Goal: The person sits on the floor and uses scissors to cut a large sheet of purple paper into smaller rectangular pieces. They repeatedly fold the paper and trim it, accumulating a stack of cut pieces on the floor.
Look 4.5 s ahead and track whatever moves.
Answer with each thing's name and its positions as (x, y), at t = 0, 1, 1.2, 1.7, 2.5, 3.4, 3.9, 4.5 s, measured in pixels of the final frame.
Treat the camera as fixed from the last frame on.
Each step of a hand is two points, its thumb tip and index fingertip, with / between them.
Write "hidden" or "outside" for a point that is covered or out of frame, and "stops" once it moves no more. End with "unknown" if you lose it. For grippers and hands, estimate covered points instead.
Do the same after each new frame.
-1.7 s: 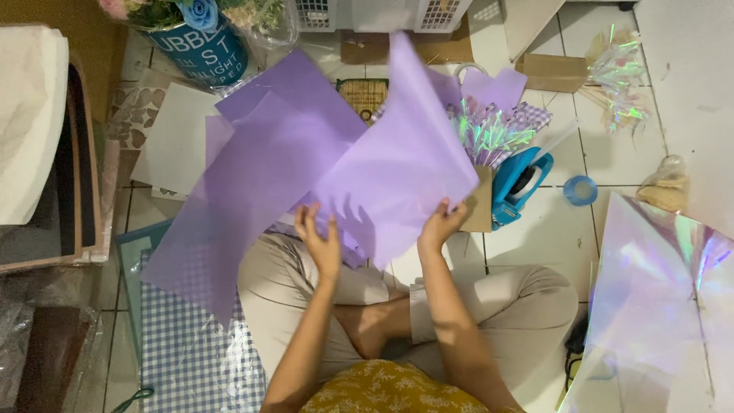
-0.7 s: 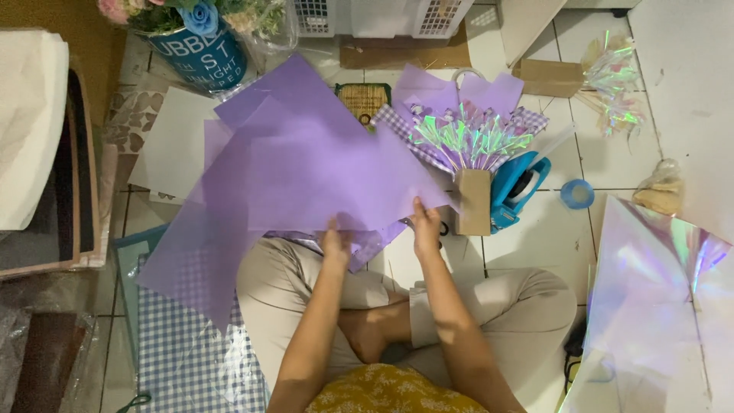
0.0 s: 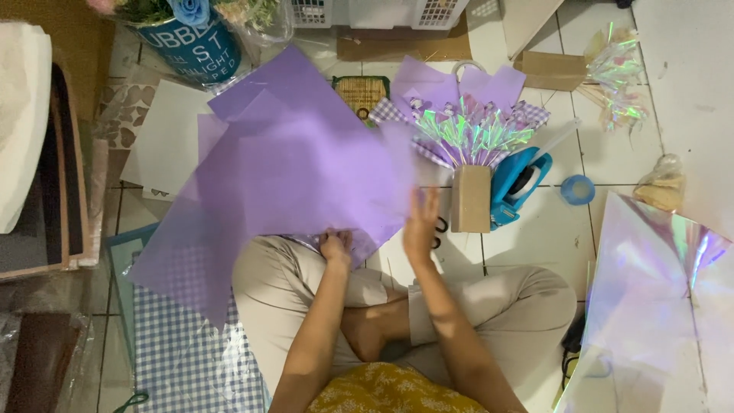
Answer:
black-handled scissors: (438, 231) (438, 231) (438, 231) (438, 231) (438, 231) (438, 231) (438, 231) (424, 224)
left hand: (328, 229)/(331, 225) (344, 224)/(338, 224) (345, 225)/(340, 225) (353, 225)/(347, 228) (327, 208)/(313, 204) (343, 233)/(350, 205) stops
right hand: (409, 217)/(412, 187) (359, 231)/(358, 199) (407, 230)/(410, 202) (420, 204)/(424, 200) (368, 216)/(381, 207) (392, 217)/(413, 191) (387, 220)/(391, 197) (424, 240)/(432, 227)

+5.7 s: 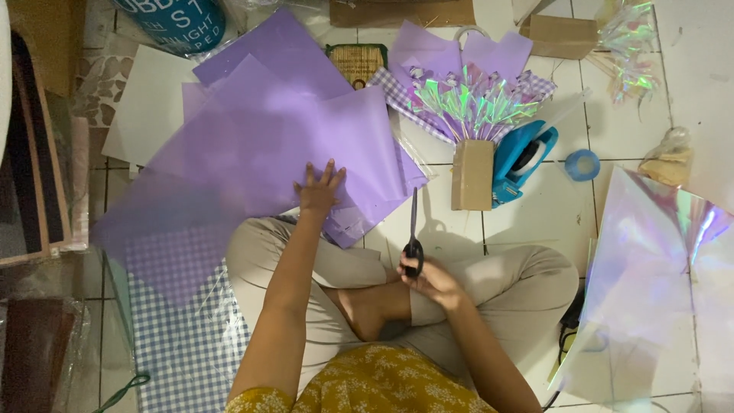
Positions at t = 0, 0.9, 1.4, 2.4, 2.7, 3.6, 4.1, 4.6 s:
black-handled scissors: (413, 239) (409, 227) (403, 219) (406, 217) (410, 221) (428, 215) (433, 185) (433, 185)
right hand: (401, 260)/(400, 259) (408, 229)/(394, 250) (406, 222)/(384, 238) (408, 215)/(392, 240) (410, 219)/(398, 243) (431, 227)/(435, 240) (400, 199)/(405, 184) (394, 190)/(397, 190)

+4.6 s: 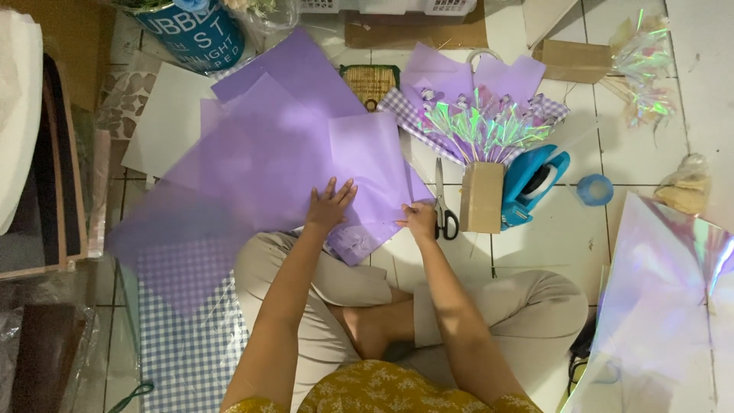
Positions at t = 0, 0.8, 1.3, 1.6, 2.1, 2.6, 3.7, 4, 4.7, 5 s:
black-handled scissors: (442, 204) (442, 204) (441, 202) (438, 204) (421, 243) (407, 269) (402, 240) (404, 240) (401, 239) (401, 234)
left hand: (345, 220)/(355, 189) (353, 209)/(354, 197) (358, 206)/(364, 195) (362, 211)/(365, 197) (373, 242)/(375, 196) (376, 220)/(384, 211) (358, 209)/(370, 197) (360, 209)/(367, 199) (363, 206)/(375, 187) (365, 206)/(375, 188)
right hand: (401, 205)/(403, 205) (397, 216)/(400, 217) (432, 223)/(436, 216) (430, 230)/(443, 220) (405, 268)/(403, 262) (405, 271)/(393, 288) (403, 239)/(387, 260) (405, 240)/(388, 261) (405, 239)/(386, 260) (406, 234)/(387, 255)

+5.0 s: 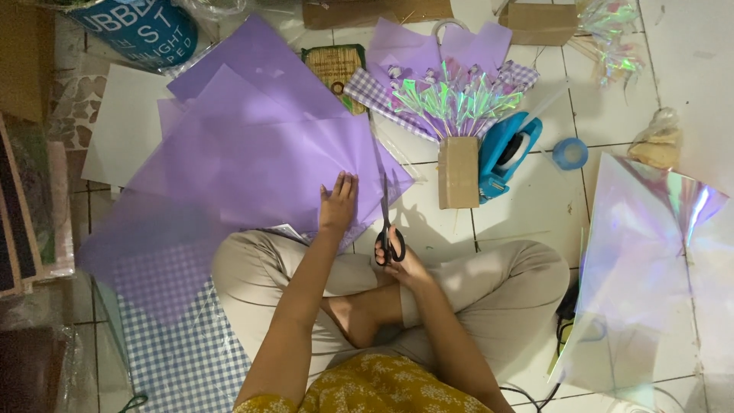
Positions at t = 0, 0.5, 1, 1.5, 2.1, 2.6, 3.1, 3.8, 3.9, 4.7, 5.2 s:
black-handled scissors: (387, 224) (388, 219) (388, 216) (387, 211) (390, 222) (388, 220) (388, 215) (389, 209) (389, 210) (387, 203) (387, 203)
right hand: (392, 223)/(376, 246) (392, 220)/(379, 244) (392, 215)/(379, 238) (390, 211)/(377, 233) (392, 221)/(381, 243) (393, 219)/(380, 242) (391, 214)/(380, 235) (392, 210)/(380, 231) (393, 209)/(381, 231) (390, 204)/(376, 224) (390, 203)/(377, 223)

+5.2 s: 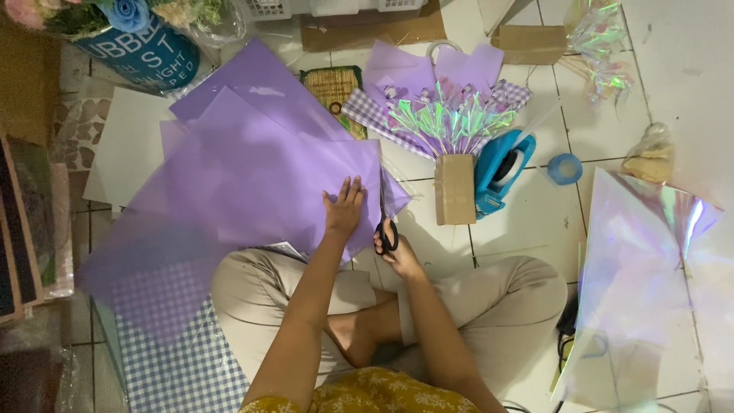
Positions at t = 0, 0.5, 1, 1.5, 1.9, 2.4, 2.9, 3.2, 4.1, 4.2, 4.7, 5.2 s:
black-handled scissors: (383, 216) (386, 216) (388, 217) (388, 211) (387, 206) (386, 199) (385, 194) (385, 195) (385, 188) (386, 189) (396, 205) (427, 232)
left hand: (355, 202)/(363, 190) (354, 201)/(364, 189) (358, 190)/(366, 177) (361, 213)/(367, 177) (361, 208)/(367, 178) (359, 209)/(367, 178) (358, 208)/(367, 179) (358, 203)/(368, 179) (362, 213)/(368, 181) (362, 214)/(367, 181) (360, 213)/(368, 182) (350, 211)/(343, 188)
right hand: (387, 216)/(374, 236) (387, 217)/(376, 237) (388, 217)/(377, 236) (389, 212)/(377, 231) (387, 206)/(377, 226) (387, 200)/(378, 220) (386, 195)/(377, 214) (388, 196)/(378, 215) (388, 187)/(378, 206) (388, 187)/(379, 207) (391, 206)/(396, 224) (404, 257)/(422, 236)

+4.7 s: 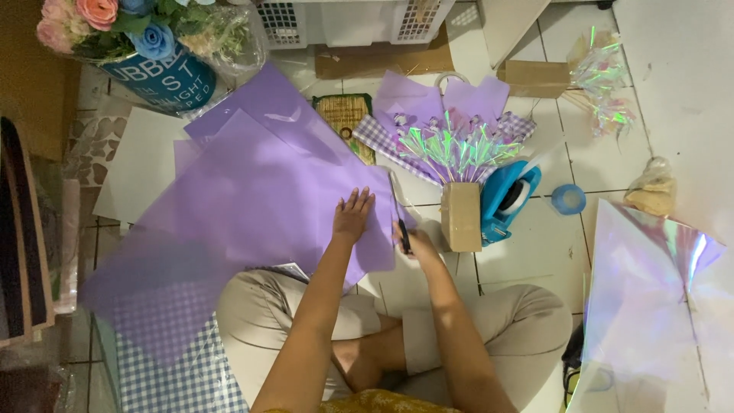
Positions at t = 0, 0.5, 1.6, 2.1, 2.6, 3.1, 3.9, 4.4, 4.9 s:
long lilac paper sheet: (298, 213) (301, 211) (293, 208) (289, 206) (292, 204) (284, 194) (299, 209) (282, 201) (331, 203)
black-handled scissors: (400, 220) (430, 248) (443, 270) stops
small lilac paper rectangle: (365, 229) (366, 217) (398, 227) (396, 230) (395, 229) (395, 227) (409, 221) (403, 224) (419, 216)
left hand: (362, 227)/(371, 197) (354, 224)/(347, 202) (362, 271)/(361, 229) (344, 246)/(337, 216) (324, 259)/(340, 235) (314, 241)/(324, 225) (359, 266)/(353, 223) (329, 233)/(329, 202) (363, 266)/(366, 243)
right hand: (394, 221)/(398, 239) (405, 272)/(423, 252) (380, 265)/(378, 239) (369, 281)/(365, 246) (359, 292)/(349, 284) (347, 287)/(336, 268) (373, 261)/(385, 238) (366, 266)/(374, 249) (404, 235)/(405, 227)

